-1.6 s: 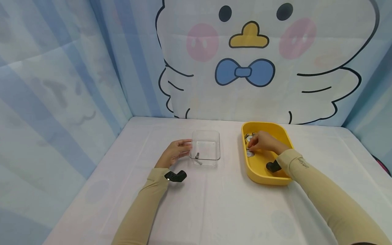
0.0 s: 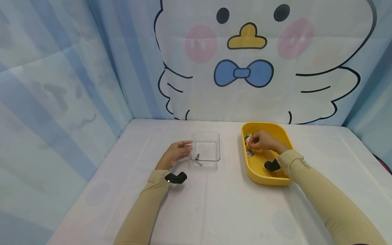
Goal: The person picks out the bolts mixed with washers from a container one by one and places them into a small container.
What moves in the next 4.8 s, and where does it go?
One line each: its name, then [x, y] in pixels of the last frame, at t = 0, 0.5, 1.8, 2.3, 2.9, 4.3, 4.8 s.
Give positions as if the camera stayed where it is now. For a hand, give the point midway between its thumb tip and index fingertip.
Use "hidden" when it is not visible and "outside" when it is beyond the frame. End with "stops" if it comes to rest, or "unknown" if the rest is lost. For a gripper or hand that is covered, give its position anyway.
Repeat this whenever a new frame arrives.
small silver bolt: [248, 144] [248, 143] [250, 133] [249, 129] [245, 126] [219, 125] [213, 128]
right hand: [250, 147] [250, 143] [251, 131] [252, 128] [248, 124] [223, 124] [216, 127]

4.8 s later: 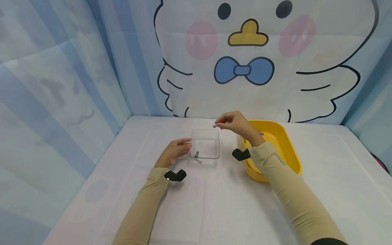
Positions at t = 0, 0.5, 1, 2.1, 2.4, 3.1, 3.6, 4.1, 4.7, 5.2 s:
small silver bolt: [215, 126] [211, 133] [200, 158] stops
right hand: [217, 125] [212, 132] [211, 134] [227, 130] [237, 130] [247, 135] [247, 137] [247, 137] [244, 137] [243, 136]

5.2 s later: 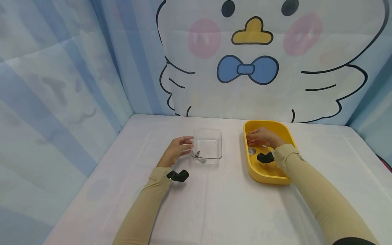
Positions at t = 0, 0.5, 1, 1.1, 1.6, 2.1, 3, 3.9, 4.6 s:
small silver bolt: [248, 133] hidden hidden hidden [248, 135] [248, 132] [237, 130] [222, 133] [213, 136]
right hand: [246, 136] [246, 136] [247, 134] [246, 134] [246, 132] [247, 129] [236, 128] [223, 131] [215, 134]

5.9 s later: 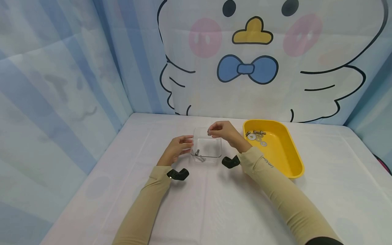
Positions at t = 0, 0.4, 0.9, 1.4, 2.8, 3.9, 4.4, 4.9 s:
small silver bolt: [209, 132] [204, 144] stops
right hand: [209, 132] [211, 128] [214, 125] [220, 125] [254, 123] [254, 129] [250, 130] [248, 132]

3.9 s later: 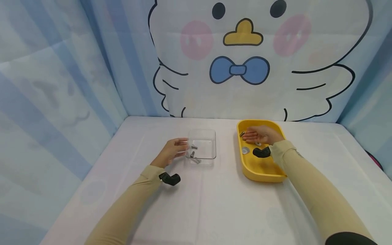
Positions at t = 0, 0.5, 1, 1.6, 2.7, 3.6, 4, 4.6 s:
small silver bolt: [242, 134] [242, 134] [242, 134] [240, 132] [241, 130] [241, 126] [240, 124] [233, 126]
right hand: [248, 130] [244, 130] [242, 132] [241, 131] [241, 127] [242, 124] [240, 122] [235, 123]

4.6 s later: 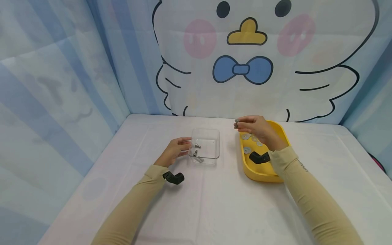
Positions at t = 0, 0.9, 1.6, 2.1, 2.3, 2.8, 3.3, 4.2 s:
small silver bolt: [236, 125] [224, 130] [218, 132] [215, 134] [214, 135] [214, 135] [213, 136] [205, 159]
right hand: [237, 123] [226, 127] [219, 129] [216, 131] [216, 132] [215, 133] [215, 134] [214, 130]

